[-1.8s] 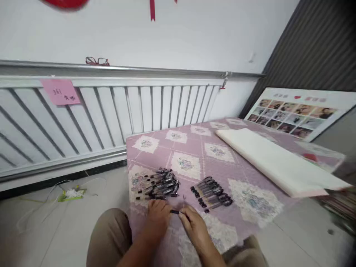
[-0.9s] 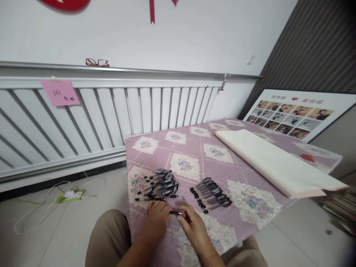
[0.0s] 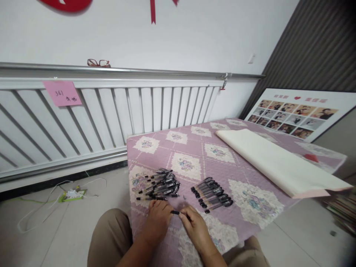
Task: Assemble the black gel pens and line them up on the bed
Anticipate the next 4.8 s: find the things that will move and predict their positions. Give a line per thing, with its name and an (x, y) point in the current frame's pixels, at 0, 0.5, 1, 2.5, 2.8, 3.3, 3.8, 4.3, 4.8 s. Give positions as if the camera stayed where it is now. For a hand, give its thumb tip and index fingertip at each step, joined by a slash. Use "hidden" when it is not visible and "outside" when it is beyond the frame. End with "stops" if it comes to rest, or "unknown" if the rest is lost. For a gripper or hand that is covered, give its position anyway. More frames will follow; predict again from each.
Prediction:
black gel pen: (171, 212) (172, 212) (172, 213) (158, 210) (160, 213) (152, 205) (152, 203) (162, 208) (161, 207)
left hand: (171, 211)/(174, 211) (171, 211)/(173, 212) (172, 212)/(174, 210) (159, 212)/(162, 211) (160, 215)/(164, 213) (153, 208)/(156, 204) (153, 206)/(156, 204) (160, 212)/(166, 206) (160, 210)/(165, 206)
right hand: (181, 213)/(181, 219) (181, 214)/(179, 214) (182, 214)/(179, 216) (183, 211)/(181, 208) (177, 206)/(174, 208) (168, 201)/(165, 201) (169, 204)/(166, 205) (184, 200)/(181, 201) (172, 192)/(167, 192)

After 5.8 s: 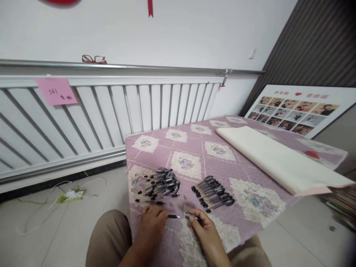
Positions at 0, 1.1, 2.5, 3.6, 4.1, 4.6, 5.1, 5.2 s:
black gel pen: (168, 217) (173, 225) (175, 228) (229, 213) (225, 215) (224, 210) stops
clear pen cap with black clip: (192, 217) (181, 228) (182, 230) (236, 208) (231, 211) (232, 208) stops
left hand: (164, 217)/(170, 214) (168, 223)/(173, 221) (169, 227)/(174, 223) (171, 228)/(173, 222) (171, 226)/(172, 221) (170, 223)/(172, 220) (154, 209)/(160, 204) (154, 209)/(161, 203)
right hand: (189, 215)/(188, 214) (181, 230)/(174, 227) (183, 235)/(177, 229) (232, 219)/(242, 200) (220, 219)/(233, 198) (219, 213)/(230, 197) (174, 206)/(171, 202) (174, 206)/(171, 205)

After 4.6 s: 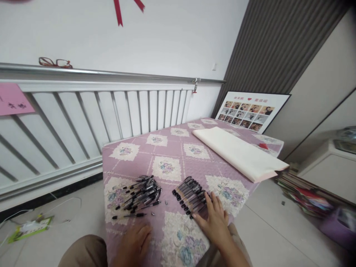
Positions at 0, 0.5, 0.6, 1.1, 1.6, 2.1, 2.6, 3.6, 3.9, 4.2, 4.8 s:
black gel pen barrel: (129, 216) (129, 215) (129, 214) (130, 217) (139, 226) (139, 225) (139, 225) (140, 225) stops
small silver pen tip: (153, 214) (151, 213) (152, 212) (155, 213) (161, 211) (162, 215) (159, 217) (158, 221) stops
left hand: (149, 233)/(152, 230) (133, 222)/(140, 214) (133, 221)/(140, 213) (137, 217)/(141, 213) (145, 222)/(151, 218) (147, 223)/(153, 217) (147, 223)/(152, 220) (148, 223)/(154, 220) (149, 223)/(154, 222) (148, 223)/(154, 222) (147, 224)/(153, 214)
right hand: (197, 211)/(204, 193) (154, 213)/(151, 209) (155, 214)/(152, 212) (157, 213)/(154, 216) (161, 210)/(156, 208) (160, 214)/(156, 212) (158, 217)/(156, 216) (156, 221)/(154, 220) (157, 223)/(153, 223) stops

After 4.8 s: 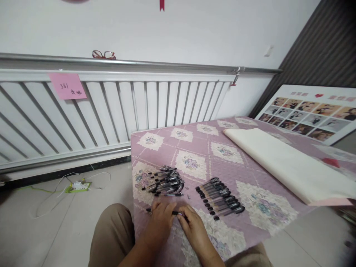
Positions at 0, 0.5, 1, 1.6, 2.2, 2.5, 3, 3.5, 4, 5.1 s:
black gel pen barrel: (165, 212) (168, 210) (168, 210) (169, 210) (169, 210) (169, 210) (169, 211) (169, 211) (175, 209) (174, 210)
small silver pen tip: (181, 214) (183, 211) (184, 211) (184, 211) (183, 211) (184, 211) (184, 212) (184, 212) (190, 209) (189, 209)
right hand: (180, 213)/(175, 214) (182, 211)/(179, 212) (183, 211)/(181, 206) (183, 211)/(181, 209) (182, 212)/(181, 210) (183, 212)/(181, 211) (183, 212)/(182, 216) (182, 212)/(180, 211) (187, 209)/(186, 204) (187, 209)/(185, 208)

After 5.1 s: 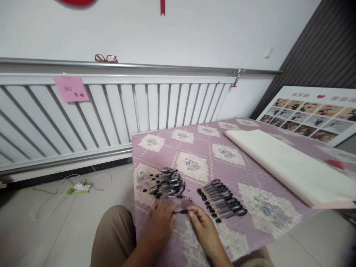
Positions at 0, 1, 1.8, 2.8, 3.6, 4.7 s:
black gel pen barrel: (176, 212) (169, 205) (162, 201) (166, 199) (171, 203) (172, 197)
left hand: (172, 215)/(177, 208) (169, 209)/(173, 204) (164, 203)/(166, 196) (165, 203)/(168, 197) (168, 207)/(173, 203) (167, 203)/(173, 194)
right hand: (189, 211)/(187, 210) (196, 207)/(194, 205) (185, 193)/(181, 195) (182, 218)/(178, 216) (186, 197)/(182, 177) (195, 203)/(192, 204)

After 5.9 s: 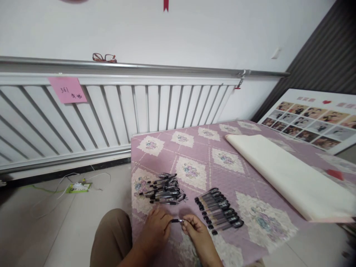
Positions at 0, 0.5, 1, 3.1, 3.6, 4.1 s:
black gel pen barrel: (170, 220) (169, 222) (170, 222) (162, 218) (165, 221) (165, 223)
left hand: (166, 224)/(174, 221) (174, 226)/(173, 221) (174, 227)/(172, 223) (173, 223)/(172, 221) stops

